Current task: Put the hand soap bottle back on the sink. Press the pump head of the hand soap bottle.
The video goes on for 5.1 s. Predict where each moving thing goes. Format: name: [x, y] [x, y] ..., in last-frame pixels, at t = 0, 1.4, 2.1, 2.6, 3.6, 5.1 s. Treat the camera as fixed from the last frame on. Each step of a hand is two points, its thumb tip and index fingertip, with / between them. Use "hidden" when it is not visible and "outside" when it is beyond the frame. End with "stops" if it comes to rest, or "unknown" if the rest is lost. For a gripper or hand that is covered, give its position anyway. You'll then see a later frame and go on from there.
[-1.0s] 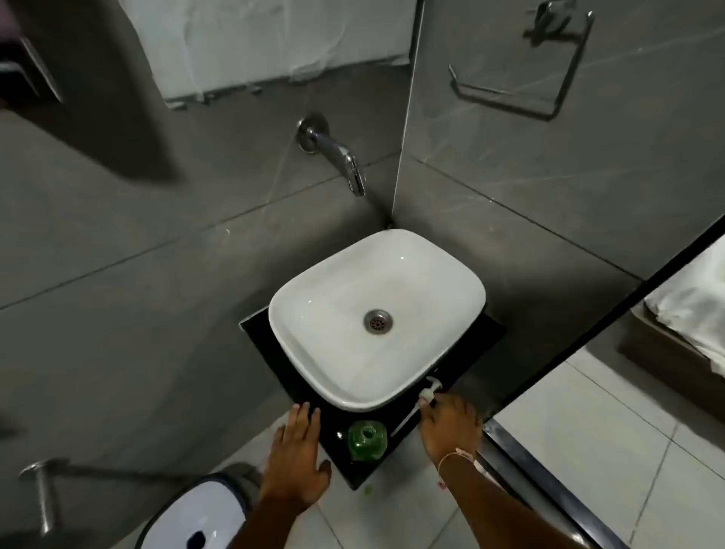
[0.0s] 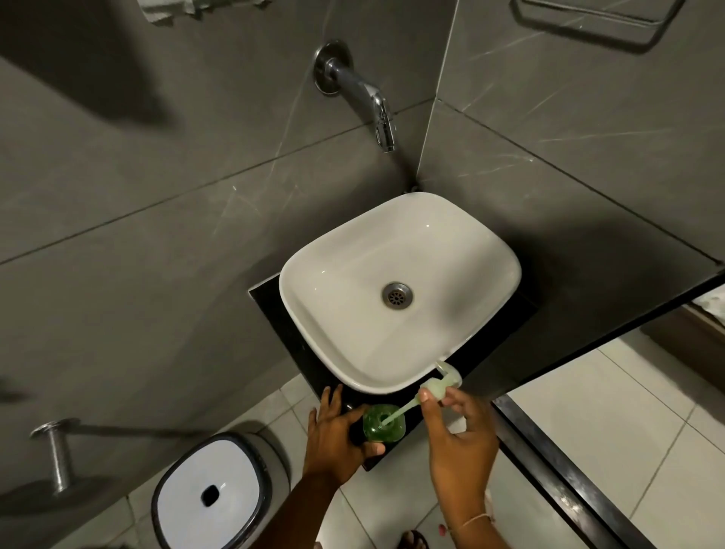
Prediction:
white soap pump head with tube: [436, 387] [389, 414] [387, 421] [382, 418] [392, 419] [388, 420]
right hand: [423, 398]/[436, 398] [366, 431]/[389, 410] [358, 423]/[391, 417] [364, 429]/[386, 404] [365, 428]/[392, 414] [394, 411]/[391, 405]

